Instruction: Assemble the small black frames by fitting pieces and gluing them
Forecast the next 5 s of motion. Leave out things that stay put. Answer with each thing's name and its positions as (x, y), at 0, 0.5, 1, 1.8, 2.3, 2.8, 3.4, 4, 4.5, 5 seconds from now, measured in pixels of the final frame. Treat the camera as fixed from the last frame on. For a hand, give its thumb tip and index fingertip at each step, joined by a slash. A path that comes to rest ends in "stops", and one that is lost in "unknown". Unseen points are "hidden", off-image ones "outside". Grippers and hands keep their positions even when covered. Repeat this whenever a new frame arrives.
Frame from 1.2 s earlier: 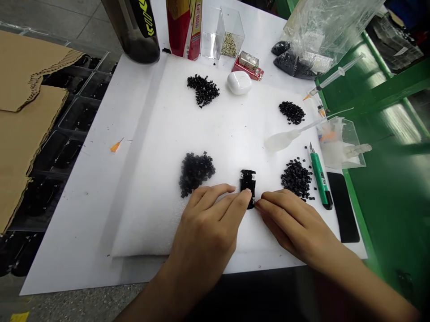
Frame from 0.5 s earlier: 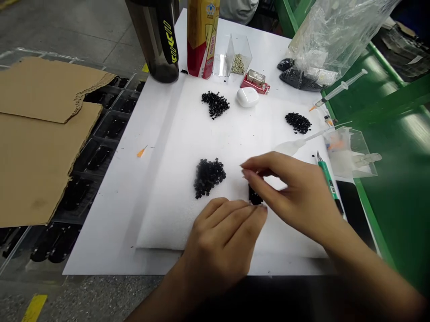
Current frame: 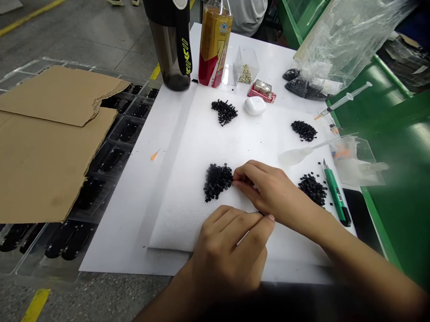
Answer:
small black plastic frame: hidden hidden hidden (269, 195) (268, 196) (265, 195) (266, 197) (270, 198) (266, 210) (270, 205)
white glue bottle with long nozzle: (296, 157) (296, 157) (296, 157) (296, 157) (296, 157) (296, 157) (296, 157) (296, 157) (359, 218) (347, 221)
left hand: (253, 228)/(277, 224) (253, 228)/(277, 224) (252, 228)/(275, 220) (251, 213)/(270, 192) (247, 207)/(269, 186) (248, 210)/(265, 186) (251, 209)/(265, 187) (251, 205)/(285, 195) (254, 222)/(270, 204) (263, 213)/(273, 208)
right hand: (238, 181)/(237, 185) (240, 185)/(234, 185) (250, 184)/(248, 186) (287, 201)/(283, 201) (277, 220)/(273, 217) (273, 222)/(260, 209) (275, 233)/(262, 214) (293, 170)/(315, 145) (372, 199)/(368, 214) (344, 202)/(345, 220)

